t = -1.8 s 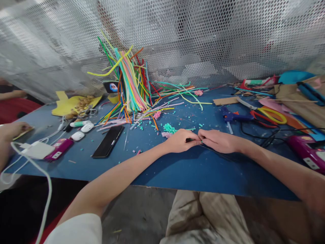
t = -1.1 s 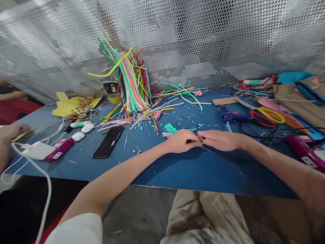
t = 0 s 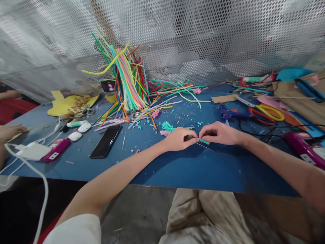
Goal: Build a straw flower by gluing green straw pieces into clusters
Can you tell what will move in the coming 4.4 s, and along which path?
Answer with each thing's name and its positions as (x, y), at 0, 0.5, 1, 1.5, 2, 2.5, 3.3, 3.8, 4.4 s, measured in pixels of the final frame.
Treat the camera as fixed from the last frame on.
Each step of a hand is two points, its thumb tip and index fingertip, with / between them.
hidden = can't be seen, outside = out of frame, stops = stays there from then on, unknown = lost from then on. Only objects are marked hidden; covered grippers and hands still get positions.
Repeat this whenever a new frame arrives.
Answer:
teal pipe-cleaner flower with wire stem: (169, 127) (169, 128) (169, 128) (169, 128) (169, 127) (174, 126) (206, 110) (215, 111) (202, 121)
left hand: (199, 141)/(197, 143) (199, 140)/(198, 142) (199, 142)/(199, 145) (200, 143)/(201, 145) (201, 144)/(202, 146) (202, 155)/(200, 155) (203, 150)/(212, 149) (200, 137)/(199, 122) (185, 120)/(187, 120)
right hand: (203, 140)/(200, 141) (201, 140)/(201, 141) (202, 143)/(204, 143) (206, 142)/(210, 144) (205, 134)/(208, 130) (201, 127)/(198, 137) (206, 118)/(206, 121) (207, 119)/(203, 120) (214, 116)/(211, 106)

